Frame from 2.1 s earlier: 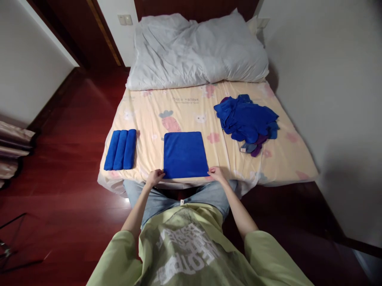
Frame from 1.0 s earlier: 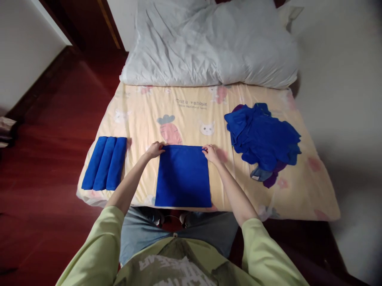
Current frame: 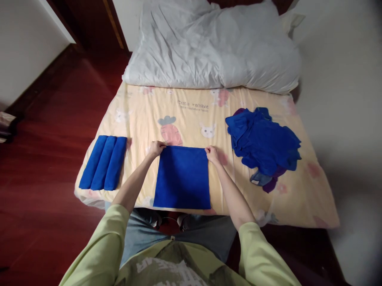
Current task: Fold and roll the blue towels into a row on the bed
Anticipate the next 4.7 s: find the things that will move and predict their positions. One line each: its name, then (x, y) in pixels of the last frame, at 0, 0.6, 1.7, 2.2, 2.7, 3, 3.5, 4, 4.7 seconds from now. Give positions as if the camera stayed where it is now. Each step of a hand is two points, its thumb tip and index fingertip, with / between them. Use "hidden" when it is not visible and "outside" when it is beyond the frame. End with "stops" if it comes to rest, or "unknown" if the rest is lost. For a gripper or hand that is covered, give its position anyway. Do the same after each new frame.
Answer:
blue towel: (183, 176) (182, 175) (182, 167) (182, 168) stops
left hand: (165, 146)/(166, 147) (166, 147)/(167, 147) (173, 149)/(169, 140) (160, 202)/(165, 191) (156, 195)/(163, 189) (154, 199)/(160, 191) (153, 195)/(157, 191) (153, 189)/(154, 187) (153, 185)/(154, 183)
right hand: (206, 150)/(205, 150) (204, 150)/(203, 149) (189, 150)/(193, 143) (198, 202)/(195, 191) (205, 198)/(199, 190) (205, 203)/(200, 194) (209, 203)/(203, 197) (208, 195)/(206, 193) (208, 192)/(206, 191)

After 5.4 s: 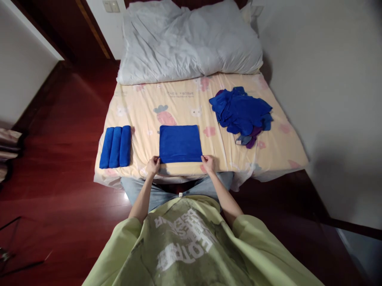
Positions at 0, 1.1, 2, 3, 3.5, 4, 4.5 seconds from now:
right hand: (202, 155)/(202, 158) (202, 157)/(202, 156) (203, 164)/(198, 158) (202, 159)/(202, 163) stops

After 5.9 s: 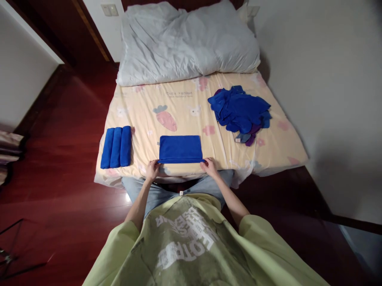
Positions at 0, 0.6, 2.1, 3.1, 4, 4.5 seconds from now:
right hand: (202, 162)/(201, 162) (200, 156)/(202, 158) (201, 164)/(196, 158) (199, 156)/(200, 158) (199, 155)/(200, 159) (200, 156)/(197, 155)

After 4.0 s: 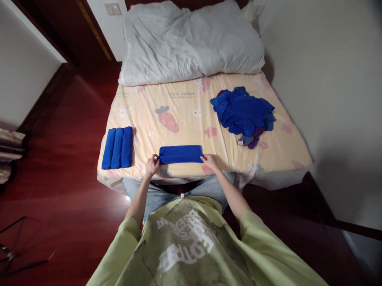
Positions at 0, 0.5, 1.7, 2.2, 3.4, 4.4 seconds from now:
blue towel: (181, 155) (181, 155) (180, 155) (181, 154) (158, 154) (107, 154)
left hand: (158, 160)/(158, 157) (160, 162)/(163, 158) (159, 155)/(158, 152) (160, 153)/(159, 150) (139, 172)/(147, 168) (109, 172)/(110, 165)
right hand: (201, 157)/(202, 160) (202, 158)/(199, 157) (201, 154)/(201, 155) (200, 153)/(201, 151) (179, 140)/(174, 138) (111, 133)/(111, 134)

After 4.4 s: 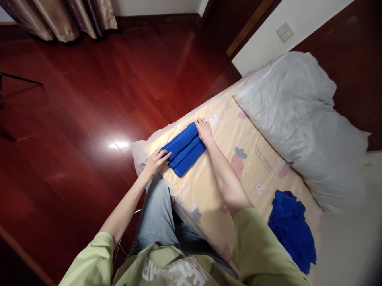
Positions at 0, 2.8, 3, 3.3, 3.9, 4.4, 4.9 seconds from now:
blue towel: (180, 141) (196, 144) stops
blue towel: (295, 235) (295, 231) (317, 249) (287, 253) (223, 233) (224, 242) (221, 255)
right hand: (200, 125)/(195, 122) (359, 271)/(355, 265) outside outside outside/(257, 281) outside outside

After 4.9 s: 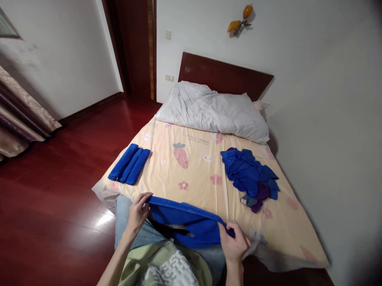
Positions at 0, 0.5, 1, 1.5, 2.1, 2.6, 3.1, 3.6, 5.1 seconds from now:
blue towel: (186, 221) (169, 212) (140, 219) (170, 202) (195, 196) (196, 196) (189, 193) (186, 187) (187, 187)
left hand: (146, 203)/(153, 195) (120, 187)/(122, 184) (87, 180)/(84, 173) (106, 163)/(105, 160) (128, 161)/(128, 160) (137, 156)/(135, 154) (156, 157)/(156, 157) (155, 152)/(155, 152) (165, 161)/(159, 154)
right hand: (221, 220)/(225, 230) (205, 223)/(212, 225) (204, 231)/(205, 231) (253, 225)/(249, 227) (277, 218)/(273, 216) (284, 212)/(283, 211) (241, 186)/(241, 190) (233, 178)/(232, 182) (225, 183)/(232, 183)

